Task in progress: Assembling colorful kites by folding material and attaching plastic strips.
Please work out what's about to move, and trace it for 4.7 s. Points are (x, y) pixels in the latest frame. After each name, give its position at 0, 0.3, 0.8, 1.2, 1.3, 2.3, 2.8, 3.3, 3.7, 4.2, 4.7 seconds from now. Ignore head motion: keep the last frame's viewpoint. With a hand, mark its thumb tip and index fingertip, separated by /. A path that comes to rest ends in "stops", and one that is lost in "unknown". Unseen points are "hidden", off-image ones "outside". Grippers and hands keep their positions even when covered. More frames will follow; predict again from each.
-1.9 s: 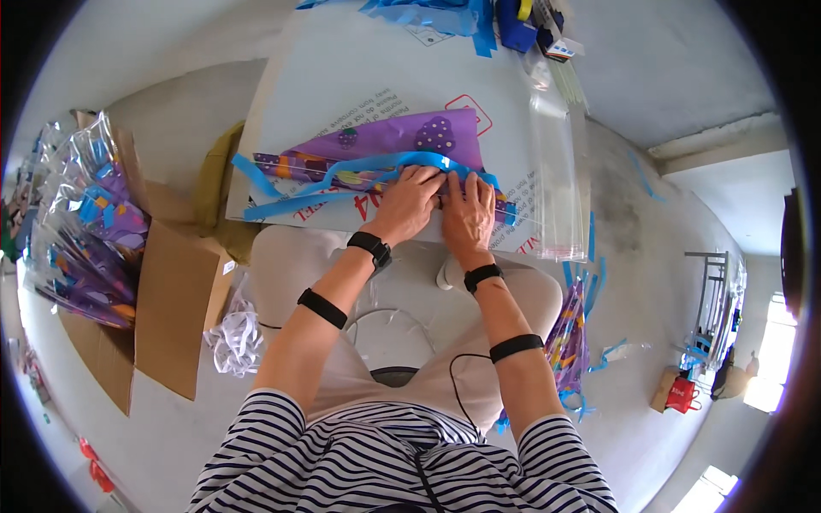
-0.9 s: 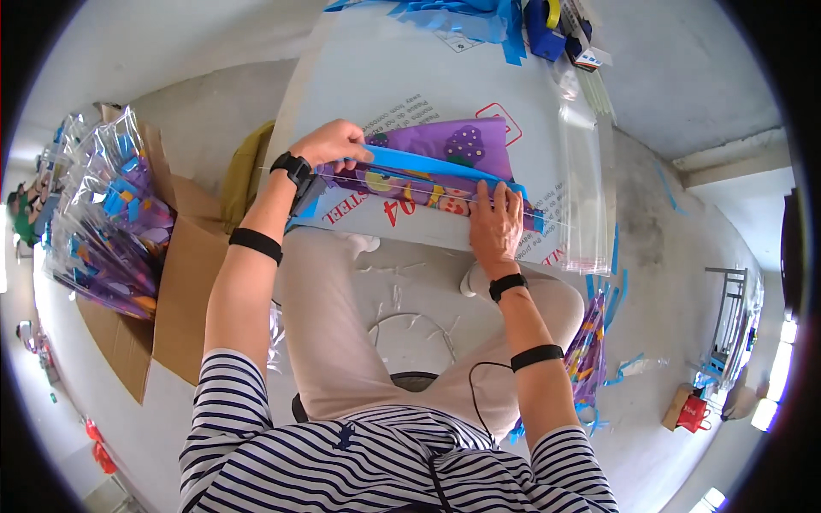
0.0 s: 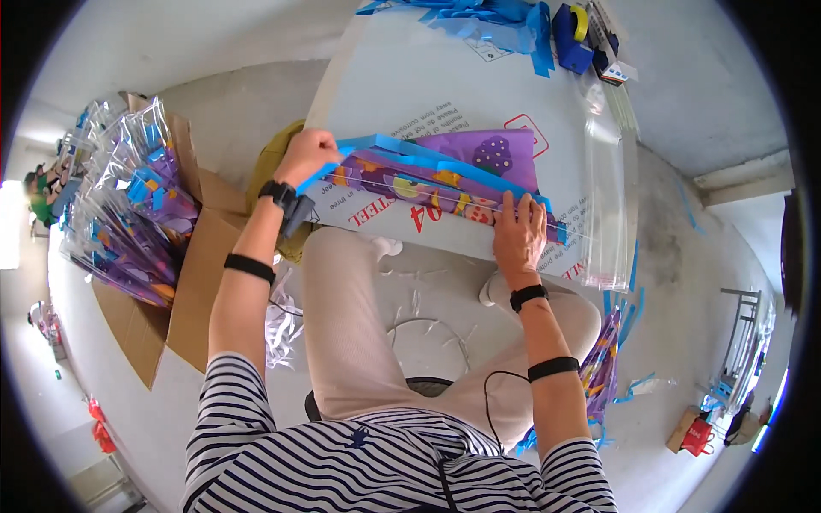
left hand: (338, 159)/(331, 156) (321, 121)/(325, 109) (367, 178)/(366, 173) (368, 161)/(371, 160) (367, 162)/(370, 161) (466, 212)/(459, 171) (469, 214)/(459, 172) (469, 208)/(465, 177) (473, 209)/(470, 184) (470, 215)/(457, 174) (469, 218)/(463, 179)
right hand: (499, 214)/(511, 192) (497, 214)/(510, 193) (496, 211)/(508, 191) (496, 207)/(508, 191) (497, 206)/(507, 191) (496, 208)/(508, 191) (502, 206)/(510, 194) (371, 169)/(372, 128) (356, 129)/(356, 132) (453, 96)/(453, 105) (507, 190)/(515, 176)

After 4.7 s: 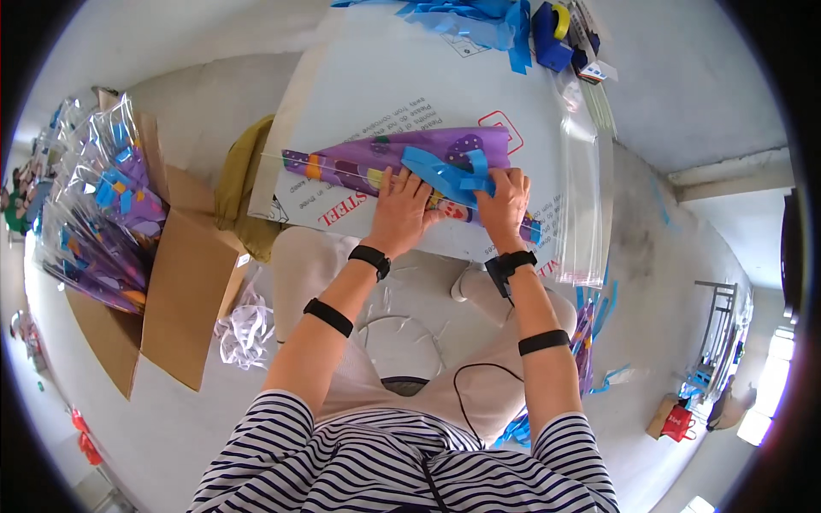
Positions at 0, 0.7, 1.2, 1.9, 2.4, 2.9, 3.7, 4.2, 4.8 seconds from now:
left hand: (442, 217)/(435, 177) (434, 211)/(429, 179) (412, 201)/(417, 183) (411, 181)/(425, 166) (414, 177)/(414, 171) (423, 171)/(417, 163) (418, 169)/(411, 162) (418, 179)/(408, 163) (408, 161)/(399, 160)
right hand: (480, 189)/(489, 174) (440, 207)/(448, 176) (431, 214)/(448, 176) (427, 214)/(446, 176) stops

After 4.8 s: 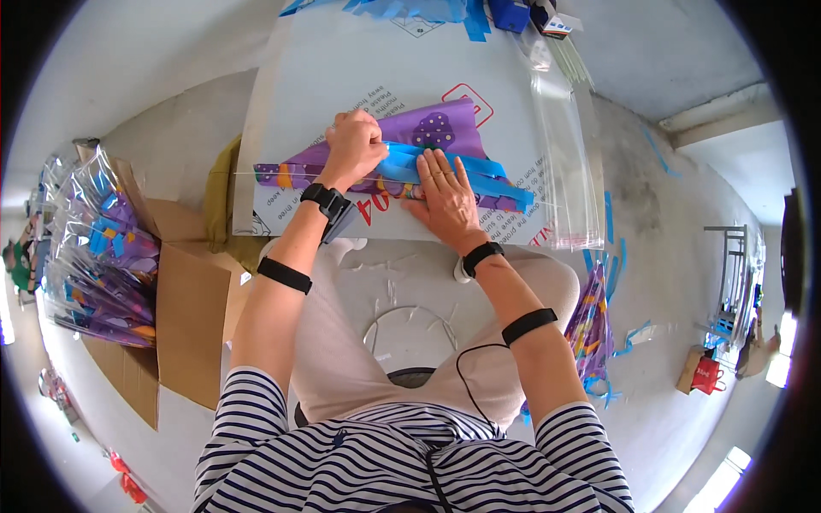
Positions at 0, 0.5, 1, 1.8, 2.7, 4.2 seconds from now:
left hand: (380, 151)/(370, 152) (369, 155)/(364, 153) (382, 163)/(375, 161) (363, 162)/(356, 161) (354, 165)/(351, 165) (379, 158)/(365, 162)
right hand: (406, 201)/(423, 156) (403, 202)/(421, 156) (406, 203)/(422, 158) (403, 203)/(421, 158) (405, 204)/(420, 160) (445, 175)/(442, 168)

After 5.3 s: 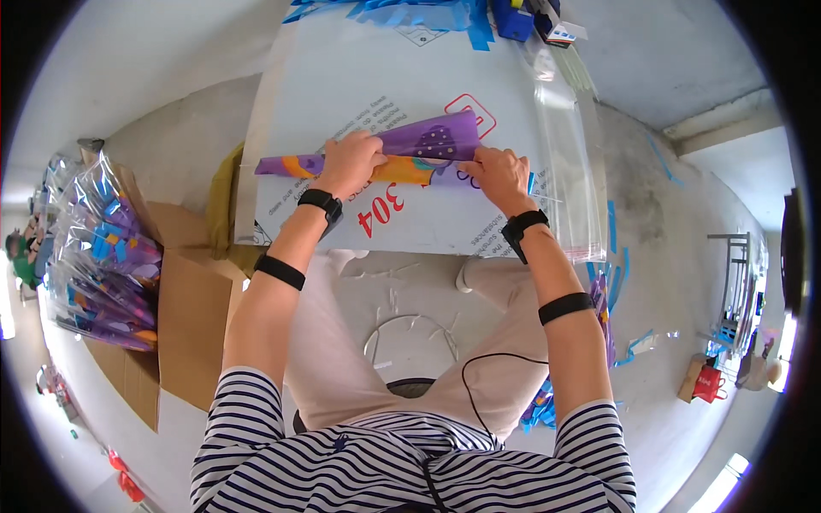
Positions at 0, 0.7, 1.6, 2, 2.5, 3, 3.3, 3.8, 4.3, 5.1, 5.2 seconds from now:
left hand: (382, 161)/(371, 163) (387, 176)/(387, 163) (385, 176)/(386, 162) (384, 179)/(385, 163) (383, 179)/(385, 163) (380, 190)/(381, 164) (374, 186)/(378, 159) (363, 182)/(369, 153) (329, 181)/(318, 139) (383, 194)/(392, 156) (383, 194)/(391, 156)
right hand: (463, 168)/(477, 168) (495, 153)/(504, 152) (517, 190)/(527, 189) (543, 202)/(539, 195) (513, 191)/(518, 171) (446, 203)/(455, 173) (446, 198)/(455, 170) (452, 191)/(453, 169) (452, 191)/(455, 169) (460, 187)/(457, 161) (463, 184)/(458, 158)

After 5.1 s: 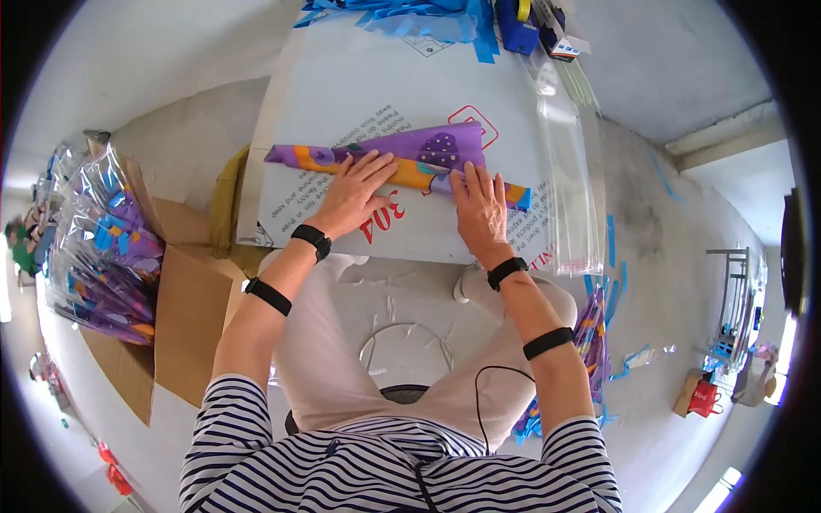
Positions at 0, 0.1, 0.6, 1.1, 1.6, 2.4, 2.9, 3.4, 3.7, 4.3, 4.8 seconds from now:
purple patterned kite with blue tails: (407, 165) (406, 165) (406, 161) (401, 157) (402, 155) (403, 156) (403, 155) (400, 155) (404, 155) (406, 142) (405, 142)
left hand: (386, 202)/(395, 165) (385, 202)/(395, 165) (385, 203)/(395, 163) (385, 201)/(395, 164) (384, 200)/(391, 159) (387, 204)/(393, 152) (389, 204)/(395, 151) (387, 178)/(390, 154) (386, 177)/(392, 156) (379, 144)/(378, 135) (378, 142)/(377, 134)
right hand: (461, 198)/(459, 172) (464, 195)/(460, 169) (480, 170)/(482, 167) (481, 162)/(479, 157) (478, 155)/(477, 152) (453, 152)/(452, 150) (455, 146)/(456, 143) (452, 148)/(456, 141) (454, 162)/(454, 151) (471, 145)/(468, 144) (466, 142)/(474, 140)

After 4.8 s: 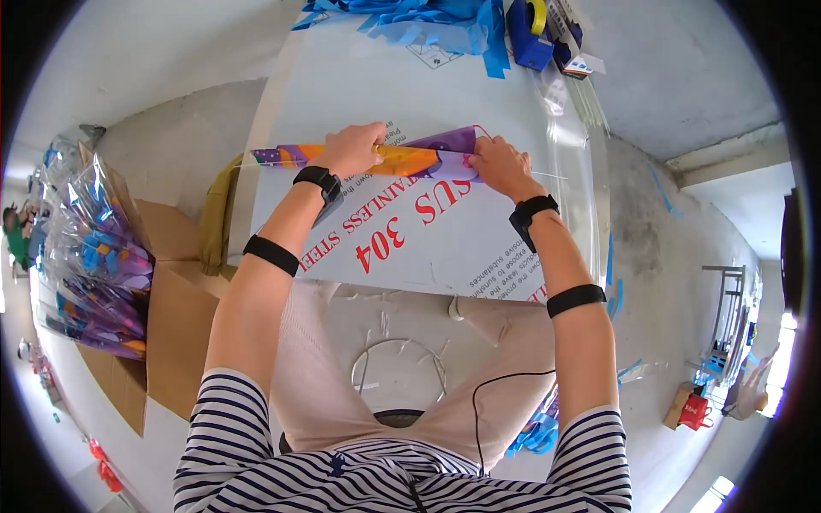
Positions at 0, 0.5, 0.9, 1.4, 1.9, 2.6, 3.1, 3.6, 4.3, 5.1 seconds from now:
purple patterned kite with blue tails: (405, 160) (397, 166) (397, 164) (399, 166) (397, 168) (395, 173) (452, 26) (445, 387) (597, 387) (604, 328)
left hand: (377, 159)/(376, 150) (376, 164)/(372, 150) (379, 164)/(373, 150) (422, 149)/(424, 147) (423, 165)/(425, 169) (423, 155)/(423, 147) (452, 47)/(436, 35) (450, 397)/(454, 372) (532, 277)/(531, 263) (569, 247)/(560, 243)
right hand: (470, 162)/(478, 160) (452, 178)/(464, 152) (424, 198)/(434, 162) (421, 198)/(430, 161) (442, 195)/(454, 169) (434, 199)/(447, 169) (473, 185)/(559, 76) (468, 408)/(494, 380) (593, 392)/(590, 391) (610, 322)/(602, 318)

